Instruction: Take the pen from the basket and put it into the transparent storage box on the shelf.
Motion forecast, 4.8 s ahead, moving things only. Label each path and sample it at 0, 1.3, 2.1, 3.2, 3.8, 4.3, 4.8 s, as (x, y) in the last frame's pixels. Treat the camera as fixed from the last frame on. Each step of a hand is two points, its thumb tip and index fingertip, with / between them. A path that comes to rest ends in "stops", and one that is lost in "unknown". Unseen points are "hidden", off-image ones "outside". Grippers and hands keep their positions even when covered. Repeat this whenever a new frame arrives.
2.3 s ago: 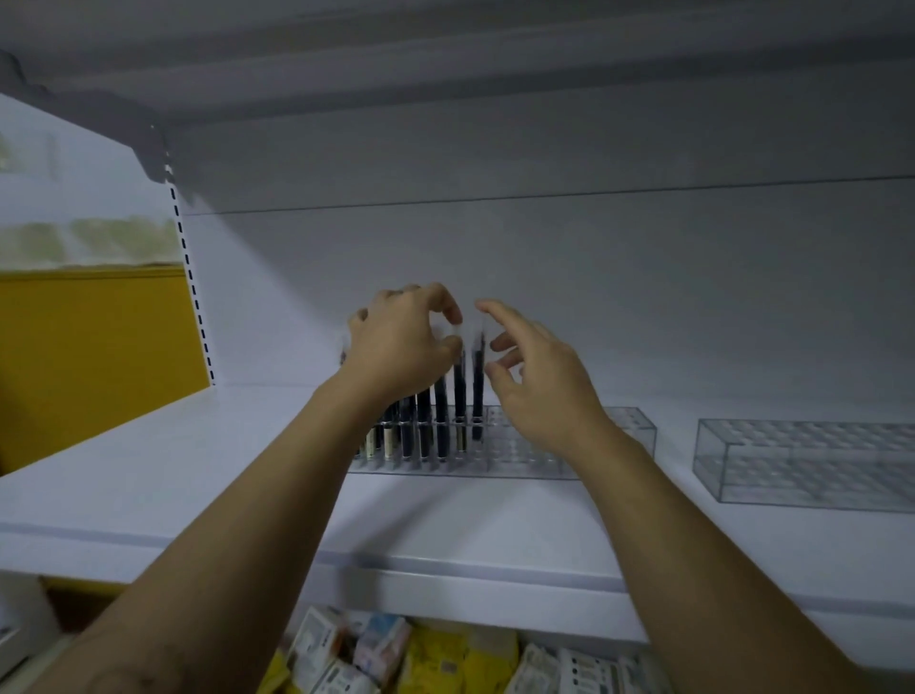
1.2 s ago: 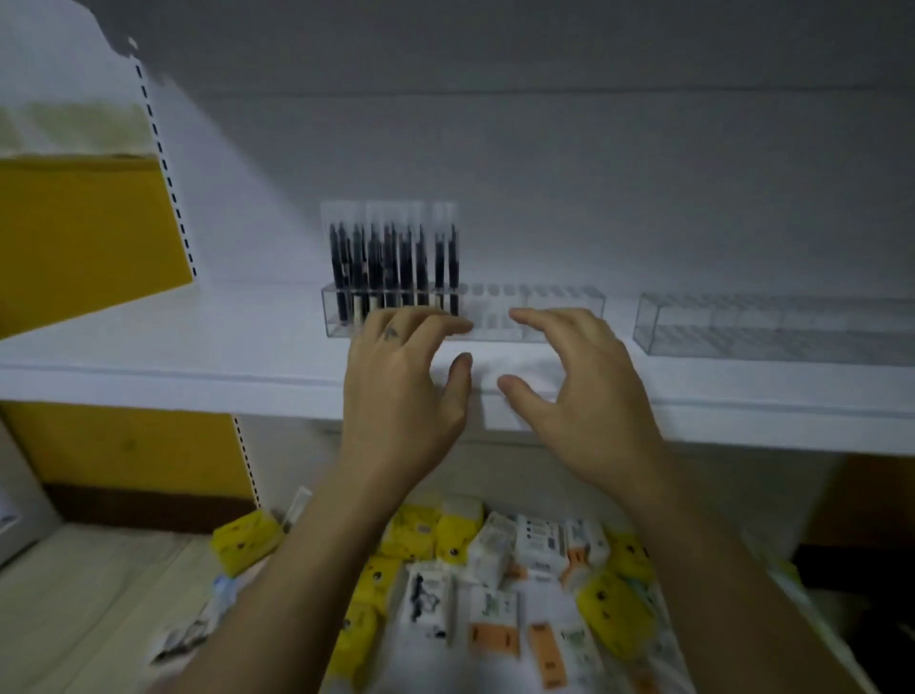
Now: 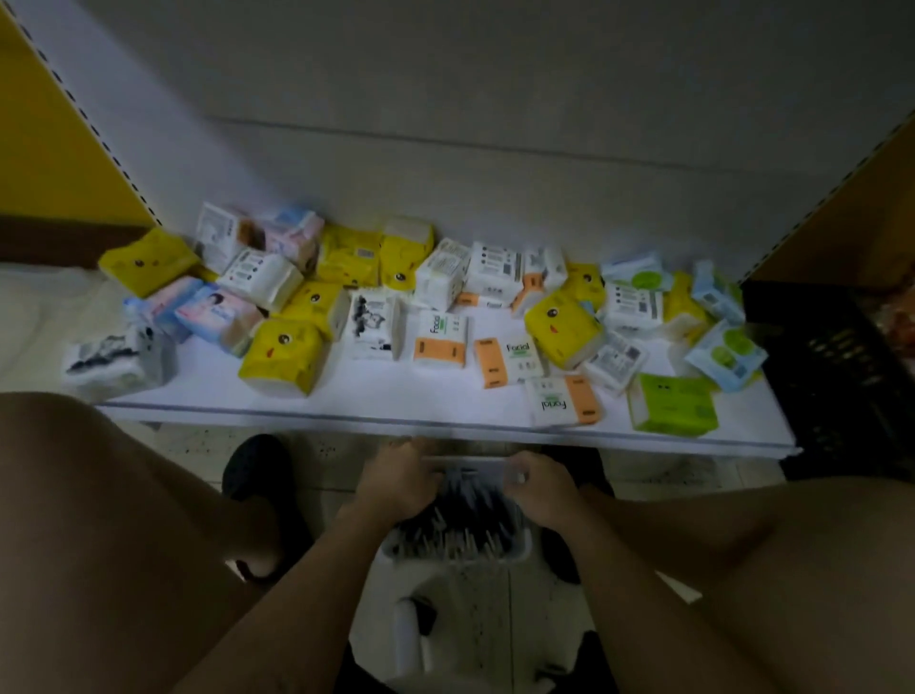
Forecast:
black pen with clear cap: hidden (400, 546) (379, 549) (439, 398) (450, 234) outside outside
black pen with cream end: hidden hidden hidden (486, 403) (496, 239) outside outside
left hand: (441, 472)/(438, 451) (399, 555)/(375, 544) (386, 519)/(385, 532) (417, 421)/(436, 429) (435, 221)/(451, 239) outside unknown
right hand: (503, 480)/(507, 479) (443, 518)/(442, 514) (434, 518)/(441, 527) (490, 424)/(478, 421) (502, 250)/(481, 235) outside unknown

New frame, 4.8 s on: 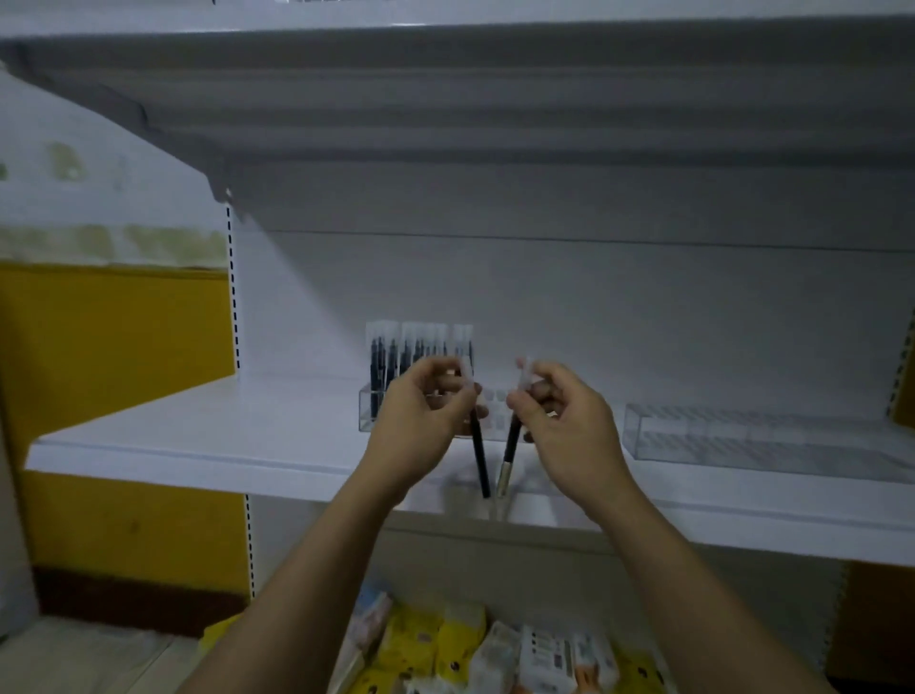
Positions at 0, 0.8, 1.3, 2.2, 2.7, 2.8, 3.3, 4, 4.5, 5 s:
black pen with clear cap: (478, 438) (456, 353) (456, 378) stops
black pen with cream end: (512, 436) (482, 354) (471, 377) stops
left hand: (473, 386)/(469, 360) (461, 307)/(463, 282) (456, 326)/(459, 308) (449, 378)/(450, 343) (477, 532)/(470, 502) (484, 581)/(477, 554) outside outside outside outside
right hand: (510, 387)/(513, 357) (482, 312)/(493, 282) (468, 335)/(473, 305) (483, 395)/(489, 338) (519, 521)/(518, 498) (539, 574)/(539, 557) outside outside outside outside

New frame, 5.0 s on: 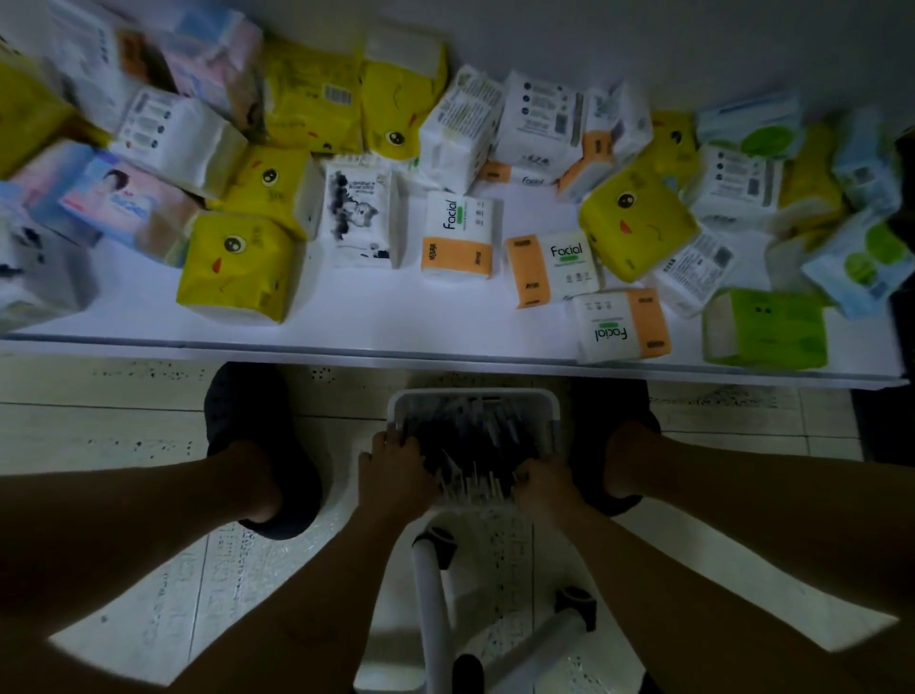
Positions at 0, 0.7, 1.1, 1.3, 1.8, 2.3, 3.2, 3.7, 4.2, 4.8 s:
black pen with clear cap: hidden hidden (448, 442) (448, 436) (435, 433) (451, 396) outside hidden hidden hidden
black pen with cream end: hidden hidden hidden hidden (501, 433) (516, 406) (795, 180) hidden hidden hidden
left hand: (435, 465)/(419, 441) (430, 478)/(432, 457) (427, 475)/(431, 465) (434, 451)/(438, 459) (425, 469)/(438, 441) (447, 411)/(459, 431) unknown
right hand: (518, 484)/(517, 483) (511, 493)/(513, 493) (483, 489)/(493, 467) (484, 487)/(496, 469) (508, 469)/(506, 452) (498, 413)/(521, 458) unknown

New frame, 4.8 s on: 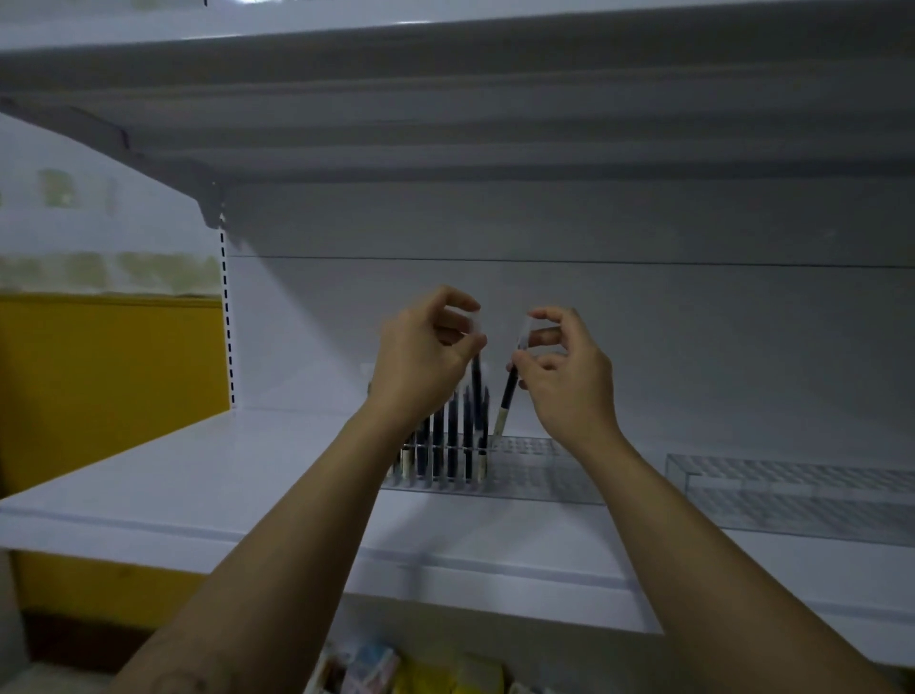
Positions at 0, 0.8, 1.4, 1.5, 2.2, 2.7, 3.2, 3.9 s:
black pen with clear cap: (476, 379) (500, 398) (500, 419) (500, 417) (500, 417) (500, 417) hidden hidden
black pen with cream end: (510, 385) (519, 396) (514, 419) (513, 418) (513, 418) (513, 418) hidden hidden
left hand: (485, 332)/(479, 310) (510, 350)/(505, 340) (505, 363)/(502, 351) (505, 366)/(503, 352) (520, 501)/(516, 456) outside outside outside
right hand: (517, 346)/(527, 314) (519, 369)/(522, 340) (523, 411)/(512, 351) (520, 412)/(514, 348) (546, 503)/(551, 448) outside outside outside

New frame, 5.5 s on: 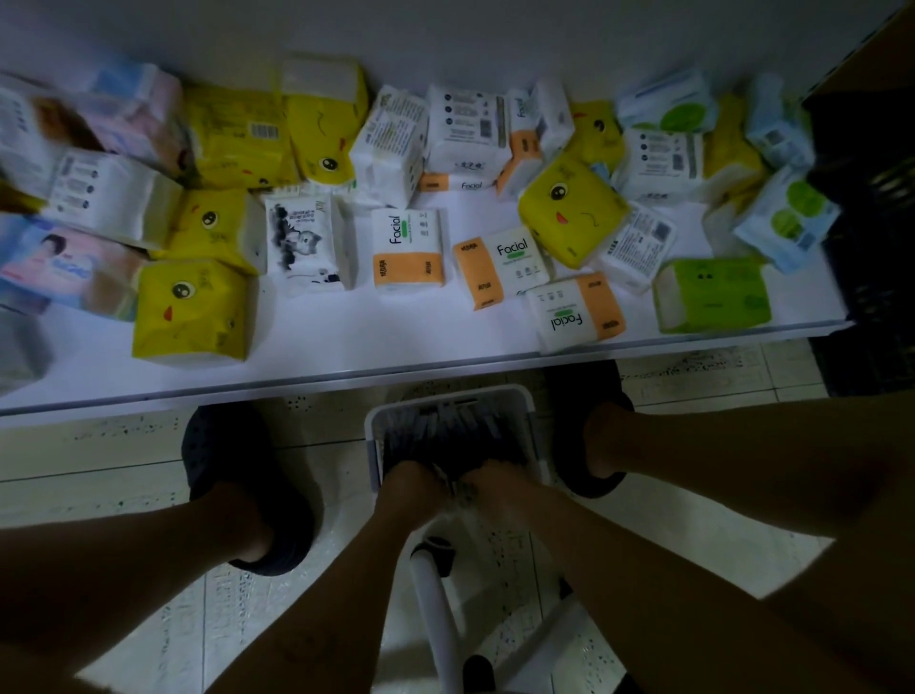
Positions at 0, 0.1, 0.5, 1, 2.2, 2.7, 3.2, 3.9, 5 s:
black pen with cream end: hidden hidden hidden (406, 453) (408, 403) (357, 197) hidden hidden hidden
black pen with cream end: hidden hidden hidden hidden (472, 468) (537, 434) hidden hidden hidden
right hand: (476, 496)/(470, 491) (470, 495)/(470, 490) (467, 493)/(471, 479) (456, 490)/(468, 461) (459, 443)/(469, 450) (528, 278)/(556, 117) unknown

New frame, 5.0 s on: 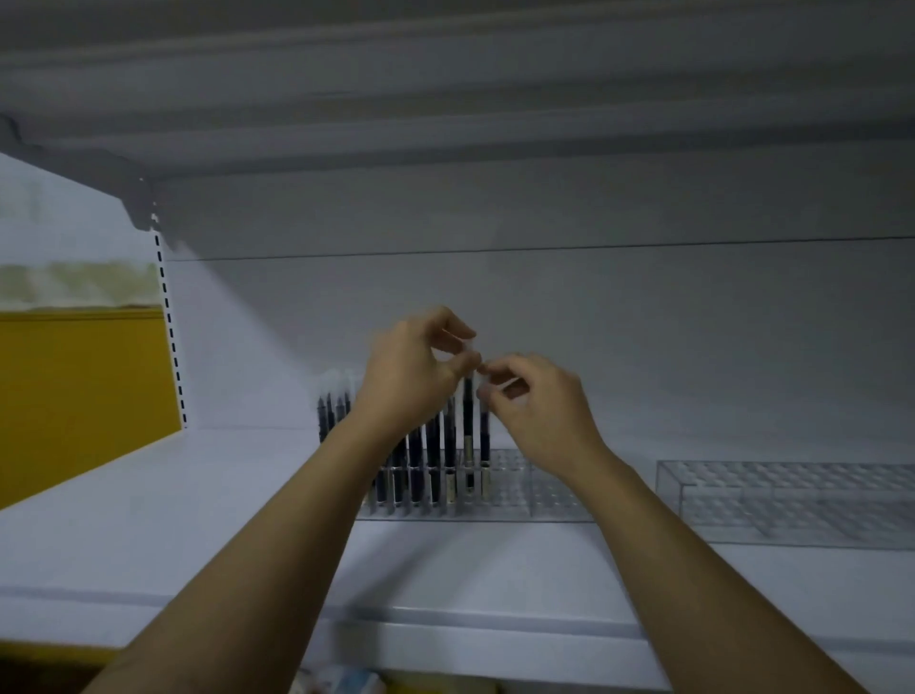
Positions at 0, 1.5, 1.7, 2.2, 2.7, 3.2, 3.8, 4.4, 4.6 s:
black pen with cream end: (467, 418) (458, 473) (458, 473) hidden hidden hidden hidden hidden hidden
black pen with cream end: (485, 435) (478, 486) (478, 486) hidden hidden hidden hidden hidden hidden
left hand: (481, 347)/(474, 335) outside outside outside outside outside outside outside outside
right hand: (480, 380)/(476, 359) outside/(556, 663) outside outside outside outside outside outside outside

